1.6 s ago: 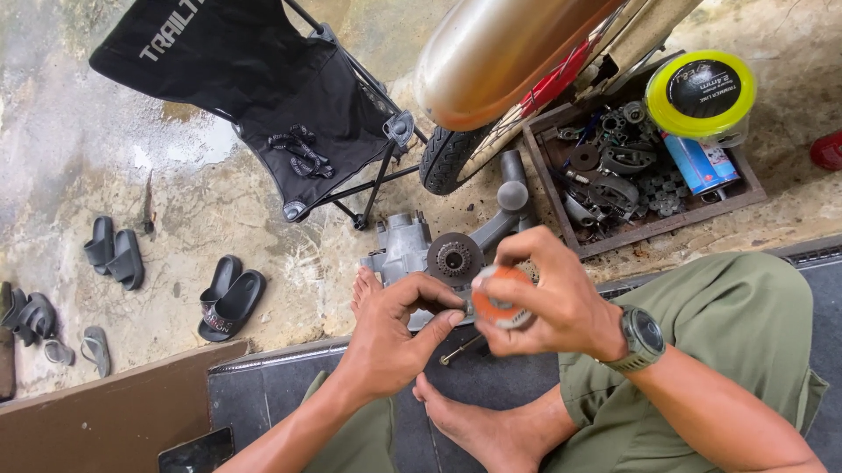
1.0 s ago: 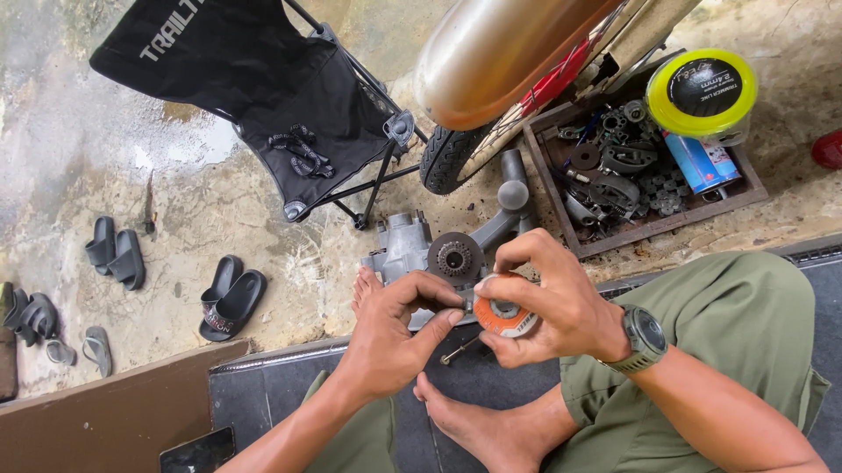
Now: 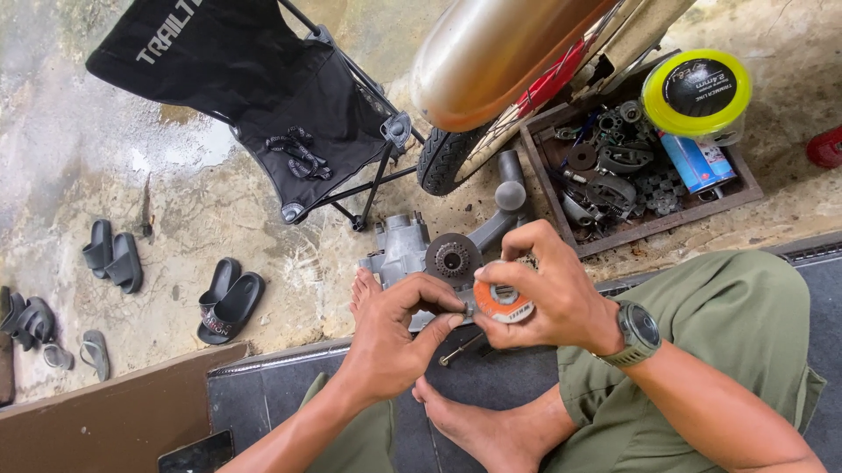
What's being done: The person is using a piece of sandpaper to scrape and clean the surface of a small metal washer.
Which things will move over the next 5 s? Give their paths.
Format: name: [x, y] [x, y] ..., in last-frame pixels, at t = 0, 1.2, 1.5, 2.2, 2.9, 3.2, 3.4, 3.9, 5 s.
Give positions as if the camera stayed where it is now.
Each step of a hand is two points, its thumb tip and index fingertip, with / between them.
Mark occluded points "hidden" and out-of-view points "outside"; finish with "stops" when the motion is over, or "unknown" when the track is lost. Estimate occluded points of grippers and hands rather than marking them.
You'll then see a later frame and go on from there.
orange-labelled abrasive disc: [504, 293] [511, 293] [510, 300] [502, 315] [494, 331] [493, 329] [495, 326] [520, 296] [500, 318]
left hand: [453, 324]/[454, 314] [455, 307]/[465, 293] [452, 310]/[455, 290] [456, 316]/[461, 303] stops
right hand: [484, 315]/[484, 273] [484, 320]/[487, 263] [485, 328]/[490, 279] [477, 340]/[481, 293] [471, 353]/[478, 312] [470, 350]/[480, 311] [469, 347]/[486, 314] [494, 322]/[503, 274] [474, 338]/[485, 299]

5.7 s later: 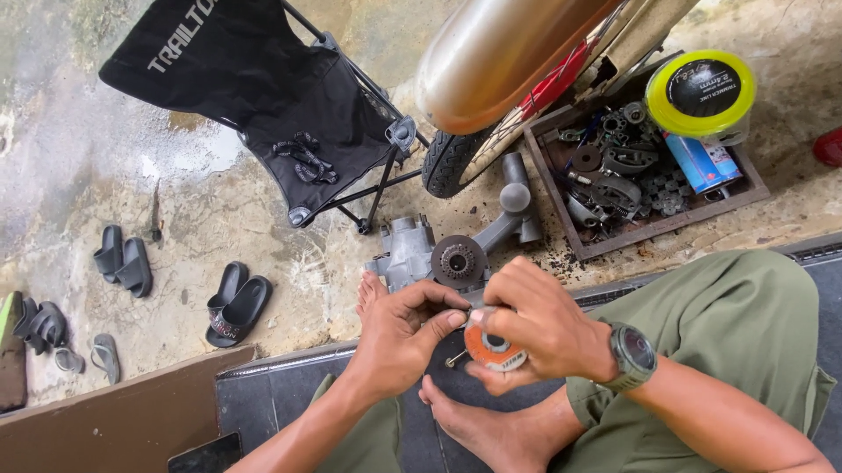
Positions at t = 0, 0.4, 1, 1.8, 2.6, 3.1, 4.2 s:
orange-labelled abrasive disc: [495, 342] [502, 328] [500, 335] [492, 294] [482, 300] [483, 307] [494, 273]
small metal bolt with washer: [468, 313] [470, 315] [469, 320] [455, 329] [439, 319] [446, 319] [457, 323]
left hand: [454, 321]/[462, 308] [457, 322]/[465, 311] [458, 330]/[464, 316] [443, 331]/[450, 321] [438, 329]/[445, 309] [443, 332]/[440, 314] [453, 336]/[448, 323]
right hand: [470, 359]/[479, 320] [477, 347]/[491, 312] [474, 355]/[490, 320] [490, 315]/[471, 288] [475, 314]/[464, 289] [473, 316]/[476, 297] [489, 271]/[509, 266]

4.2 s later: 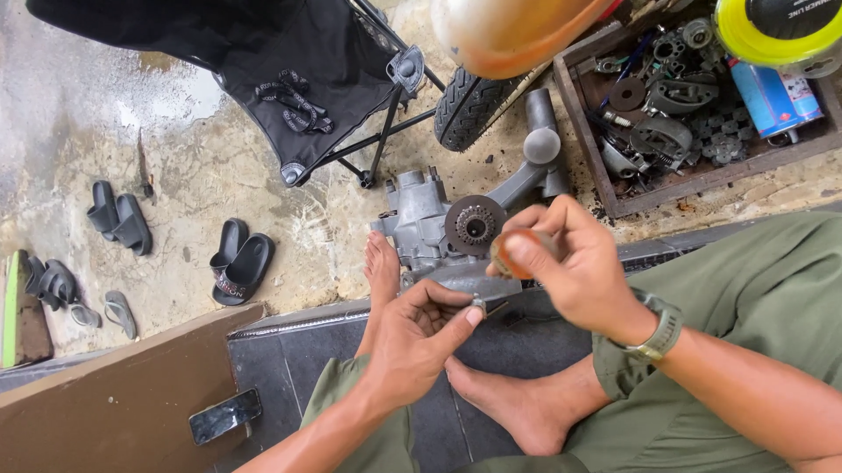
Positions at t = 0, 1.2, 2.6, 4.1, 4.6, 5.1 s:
orange-labelled abrasive disc: [524, 254] [508, 289] [510, 289] [507, 290] [518, 273] [508, 299]
right hand: [517, 251]/[544, 245] [497, 304]/[491, 289] [496, 300]/[495, 289] [493, 303]/[491, 293] [501, 283]/[498, 265] [494, 311]/[499, 301]

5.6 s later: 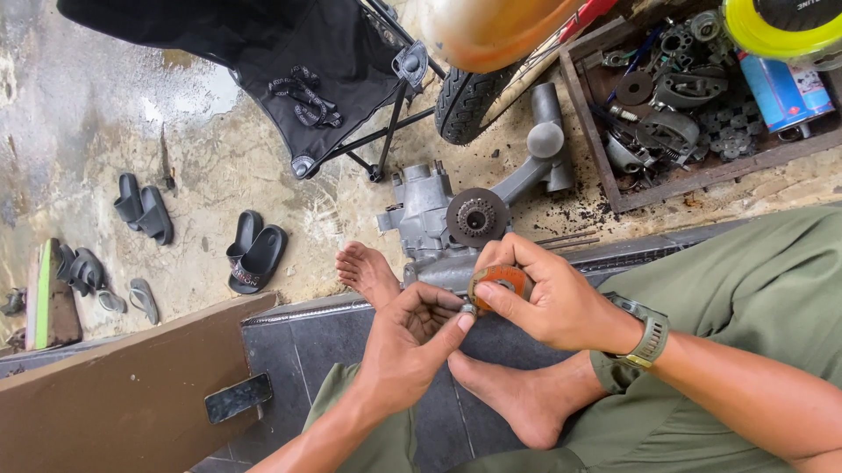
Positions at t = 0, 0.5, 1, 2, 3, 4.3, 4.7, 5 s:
orange-labelled abrasive disc: [500, 288] [501, 293] [503, 294] [508, 293] [508, 298] [510, 303] [513, 298] [516, 299]
right hand: [486, 296]/[496, 286] [487, 301]/[499, 291] [489, 304]/[500, 293] [496, 303]/[506, 293] [495, 306]/[504, 295] [496, 315]/[503, 305] [498, 309]/[502, 299] [501, 310]/[507, 299]

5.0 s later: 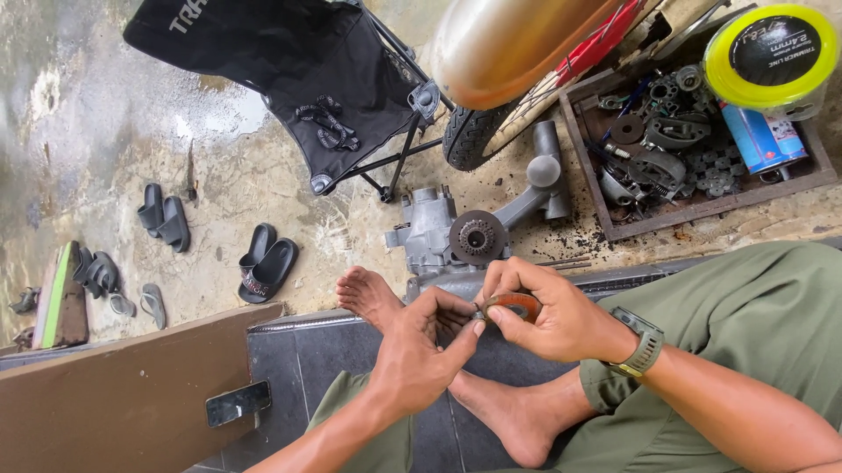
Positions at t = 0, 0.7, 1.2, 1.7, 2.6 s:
small metal bolt with washer: [478, 317] [483, 312] [483, 307] [482, 299] [482, 298]
left hand: [475, 331]/[471, 317] [482, 328]/[478, 311] [480, 323]/[477, 303] [484, 318]/[478, 283] [483, 319]/[487, 285]

